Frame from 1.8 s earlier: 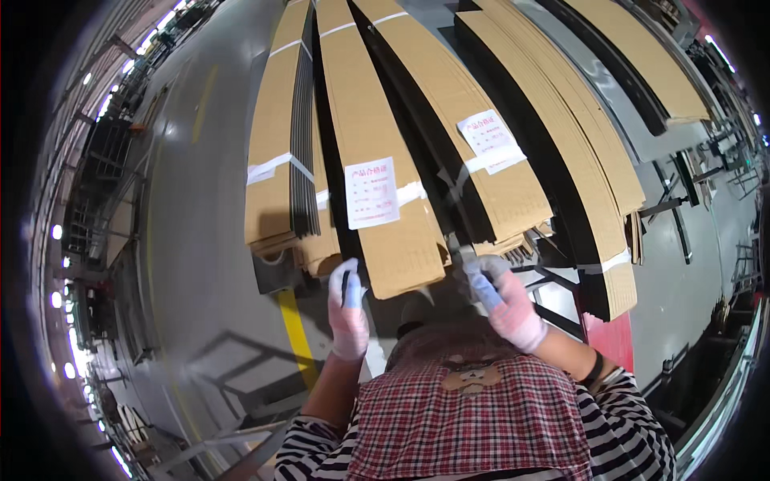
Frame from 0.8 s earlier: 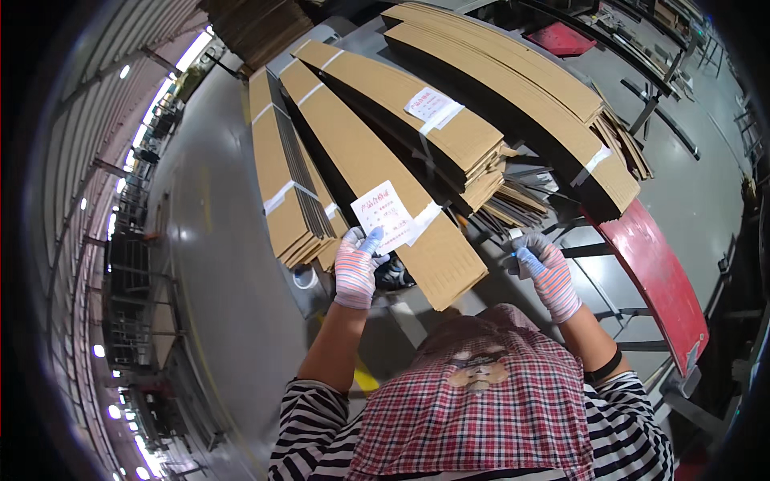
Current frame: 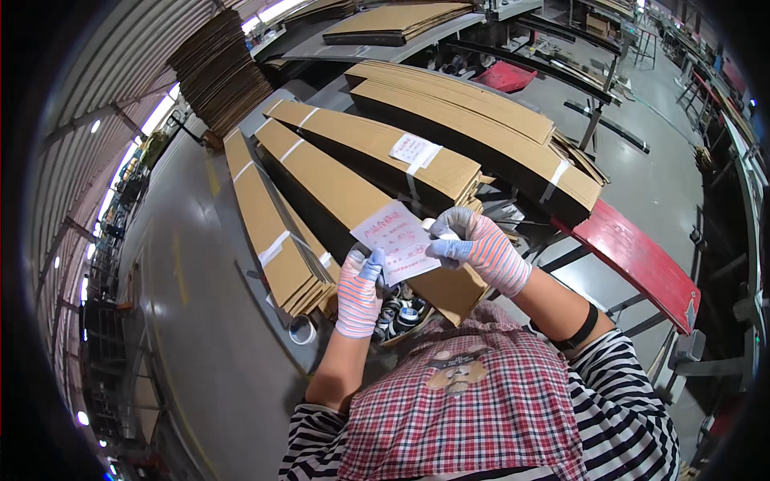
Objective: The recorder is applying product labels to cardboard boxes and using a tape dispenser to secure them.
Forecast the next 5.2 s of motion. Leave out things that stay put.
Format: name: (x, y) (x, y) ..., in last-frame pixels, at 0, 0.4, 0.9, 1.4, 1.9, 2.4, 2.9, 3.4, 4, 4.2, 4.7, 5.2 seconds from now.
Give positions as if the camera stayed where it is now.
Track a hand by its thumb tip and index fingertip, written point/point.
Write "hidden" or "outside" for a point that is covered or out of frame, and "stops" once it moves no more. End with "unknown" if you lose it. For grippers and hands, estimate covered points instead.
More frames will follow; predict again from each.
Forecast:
roll of white tape: (438, 231) (457, 242) (460, 237) (433, 246) (454, 224) (491, 244) (513, 266) (503, 218) (465, 226) (473, 231) hidden hidden
thick bundle of cardboard strips: (339, 192) (339, 192) (339, 192) (339, 192) (339, 192) (339, 192) (376, 215) (363, 206) (361, 201) (361, 201) (361, 196) (359, 195)
white label with red print: (397, 243) (418, 234) (386, 241) (389, 254) (401, 241) (437, 239) (437, 239) (437, 239) (437, 239) (437, 239) (421, 227) (414, 228)
left hand: (380, 245)/(381, 245) (397, 244)/(403, 239) (367, 249)/(366, 252) (364, 249)/(365, 238) (270, 251)/(264, 247) (392, 310)/(381, 302) (451, 324)/(454, 312) (433, 311)/(433, 303) (425, 299)/(426, 308) (426, 289)/(429, 298) (443, 265)/(459, 261) (452, 249)/(473, 243)
right hand: (434, 249)/(434, 237) (453, 243)/(452, 234) (448, 251)/(455, 241) (425, 268)/(427, 254) (440, 243)/(437, 235) (487, 249)/(484, 244) (515, 271)/(513, 275) (509, 234)/(499, 209) (474, 235)/(459, 228) (472, 238)/(469, 229) (459, 302)/(447, 251) (459, 303)/(445, 251)

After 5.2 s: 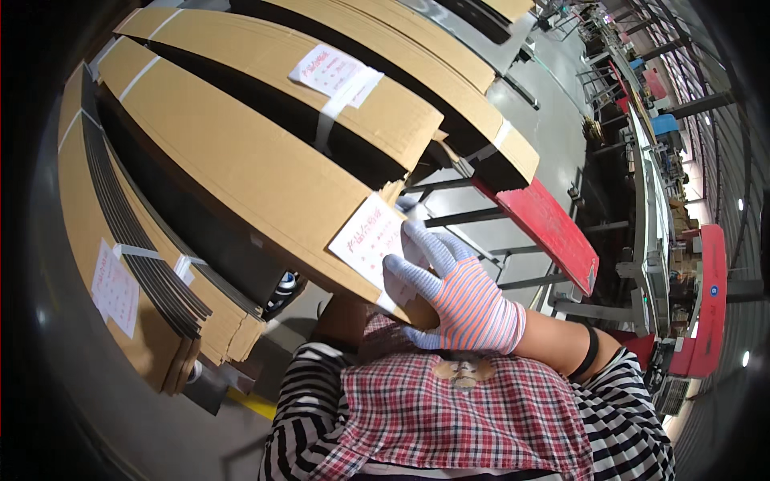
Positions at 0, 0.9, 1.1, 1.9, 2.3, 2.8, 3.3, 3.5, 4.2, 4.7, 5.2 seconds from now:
roll of white tape: hidden hidden (409, 206) (424, 259) (318, 334) (324, 340) (387, 356) (381, 350) hidden hidden hidden
thick bundle of cardboard strips: (241, 162) (337, 178) (337, 178) (203, 143) (169, 117) stops
slim bundle of cardboard strips: (96, 210) (96, 210) (96, 210) (96, 210) (96, 210) (110, 248) (149, 308) (152, 294) (162, 239) (159, 251) (169, 250)
white label with red print: (375, 244) (353, 239) (376, 238) (236, 143) stops
white label with red print: (115, 287) (115, 287) (115, 287) (115, 287) (115, 287) (115, 287) (298, 388) (261, 364) (271, 364) stops
left hand: (364, 221)/(391, 211) (377, 294)/(342, 272) (391, 284)/(349, 250) (333, 304)/(286, 275) (148, 422)/(137, 388) (245, 394)/(233, 367) (362, 435)/(312, 388) (319, 423)/(271, 371) (286, 364)/(282, 343) (265, 374)/(287, 349) (272, 387)/(282, 366)
right hand: (418, 323)/(396, 255) (429, 307)/(408, 268) (412, 223)/(401, 213) (425, 236)/(418, 242) (336, 335)/(327, 333) (321, 350)/(325, 342) (390, 367)/(388, 366) (381, 357)/(379, 356) (343, 322)/(336, 325) (352, 338)/(350, 338) (369, 351)/(361, 351)

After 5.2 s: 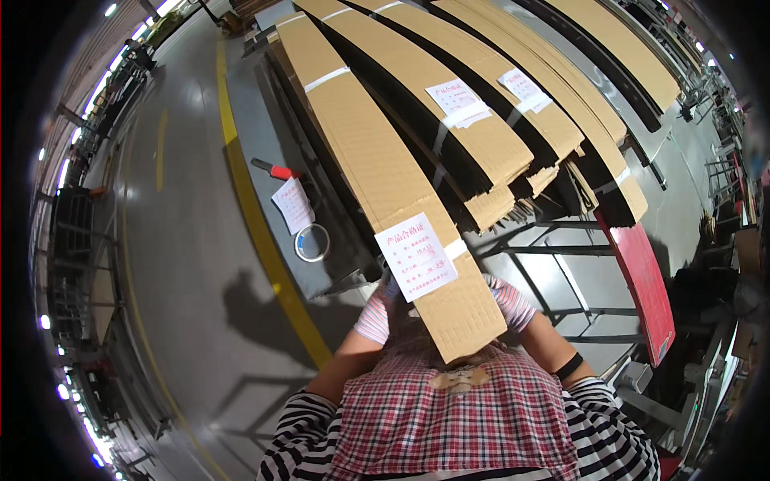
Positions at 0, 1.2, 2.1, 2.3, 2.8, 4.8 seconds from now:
roll of white tape: hidden (460, 297) hidden hidden (364, 333) (599, 128)
slim bundle of cardboard strips: (367, 150) (367, 175) (369, 166) (368, 159) (378, 168) (321, 103)
white label with red print: (416, 256) (416, 256) (429, 261) (427, 262) (424, 260) (354, 148)
left hand: (382, 292)/(397, 283) (445, 333)/(440, 323) (434, 263)/(454, 254) (454, 238)/(486, 241) (356, 325)/(379, 321) (334, 223)/(345, 211)
right hand: (478, 292)/(470, 293) (461, 348)/(421, 320) (436, 331)/(440, 274) (436, 334)/(436, 277) (434, 331)/(434, 275) (608, 122)/(599, 118)

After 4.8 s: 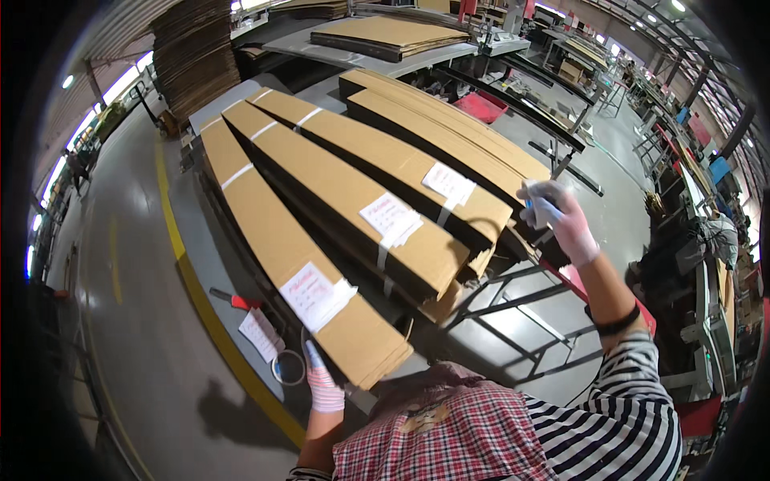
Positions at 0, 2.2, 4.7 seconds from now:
roll of white tape: (532, 204) (568, 274) (570, 170)
slim bundle of cardboard strips: (272, 231) (291, 194) (291, 194)
pad of paper labels: (261, 333) hidden (235, 384)
left hand: (309, 345)/(315, 331) (453, 323)/(459, 306) (230, 393)/(228, 391)
right hand: (539, 197)/(530, 195) (572, 305)/(560, 290) (567, 176)/(556, 159)

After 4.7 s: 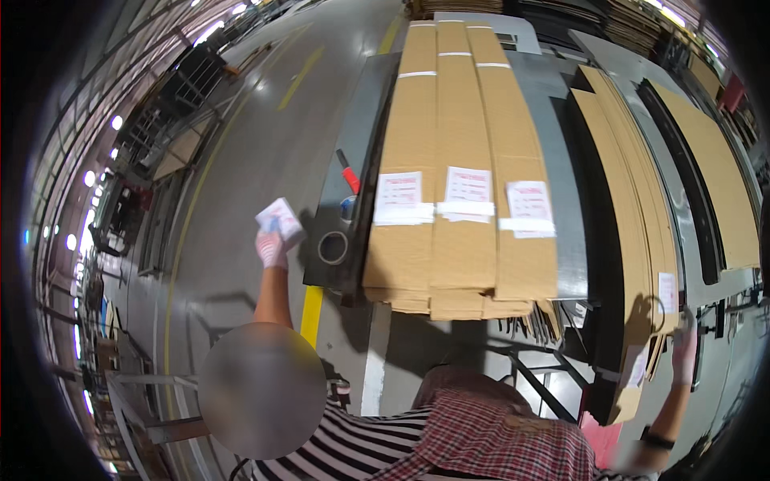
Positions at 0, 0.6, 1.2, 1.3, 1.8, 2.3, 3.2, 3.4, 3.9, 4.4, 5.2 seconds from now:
roll of white tape: (686, 327) (635, 381) (634, 394) (630, 384) (643, 355) (639, 357) (630, 361) (631, 361) (634, 362) (624, 391) (638, 375)
bundle of creased cardboard strips: (626, 222) (626, 222) (626, 222) (626, 222) (624, 256) (616, 272) (621, 238) (629, 227) (620, 250) (600, 389) (631, 367)
white label with red print: (636, 367) (636, 367) (636, 367) (636, 367) (621, 353) (610, 357) (605, 343) (611, 350) (602, 355) hidden hidden
left hand: (266, 224)/(268, 222) (471, 336)/(493, 325) (618, 411)/(610, 410) (611, 400)/(601, 402) (569, 368)/(566, 363) (604, 366)/(604, 365) (614, 377)/(613, 346) (615, 382)/(618, 354) (601, 347)/(581, 328) (612, 381)/(596, 374) (597, 398)/(589, 407)
right hand: (679, 329)/(686, 304) (632, 402)/(642, 371) (620, 418)/(626, 404) (625, 404)/(627, 397) (597, 395)/(626, 367) (593, 399)/(622, 369) (621, 365)/(618, 357) (621, 360)/(619, 353) (626, 370)/(628, 362) (619, 396)/(616, 387) (638, 386)/(634, 373)

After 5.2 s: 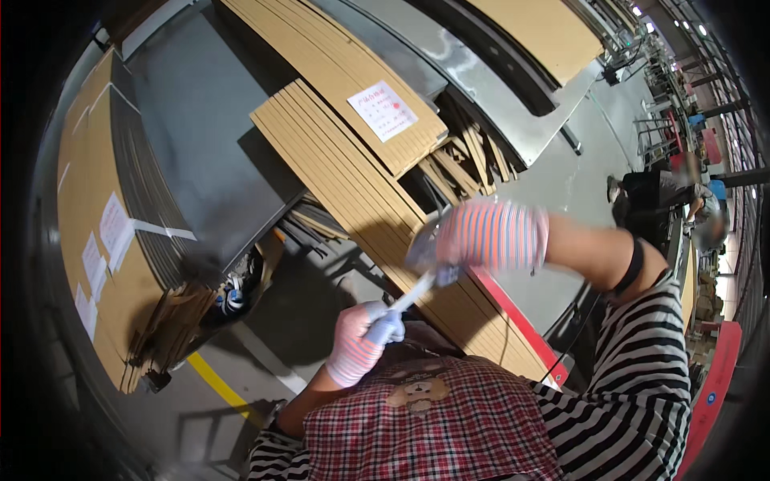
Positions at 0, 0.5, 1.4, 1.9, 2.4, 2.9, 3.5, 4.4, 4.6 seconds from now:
roll of white tape: (427, 250) (434, 208) (417, 229) (439, 219) (440, 211) (480, 232) (442, 201) (372, 297) (360, 314)
bundle of creased cardboard strips: (409, 247) (404, 238) (416, 247) (416, 247) (433, 275) (507, 337) (494, 334) (476, 300) (481, 302)
left hand: (390, 313)/(394, 327) (380, 273)/(382, 272) (406, 258)/(382, 241) (431, 255)/(410, 229) (384, 237)/(363, 230) (430, 289)/(403, 277) (392, 300)/(387, 311) (393, 270)/(394, 255) (359, 290)/(364, 293)
right hand: (444, 261)/(422, 250) (412, 298)/(426, 237) (416, 272)/(441, 212) (435, 232)/(435, 222) (439, 218)/(438, 212) (479, 243)/(467, 231) (452, 235)/(429, 225) (408, 304)/(409, 251) (414, 293)/(419, 243)

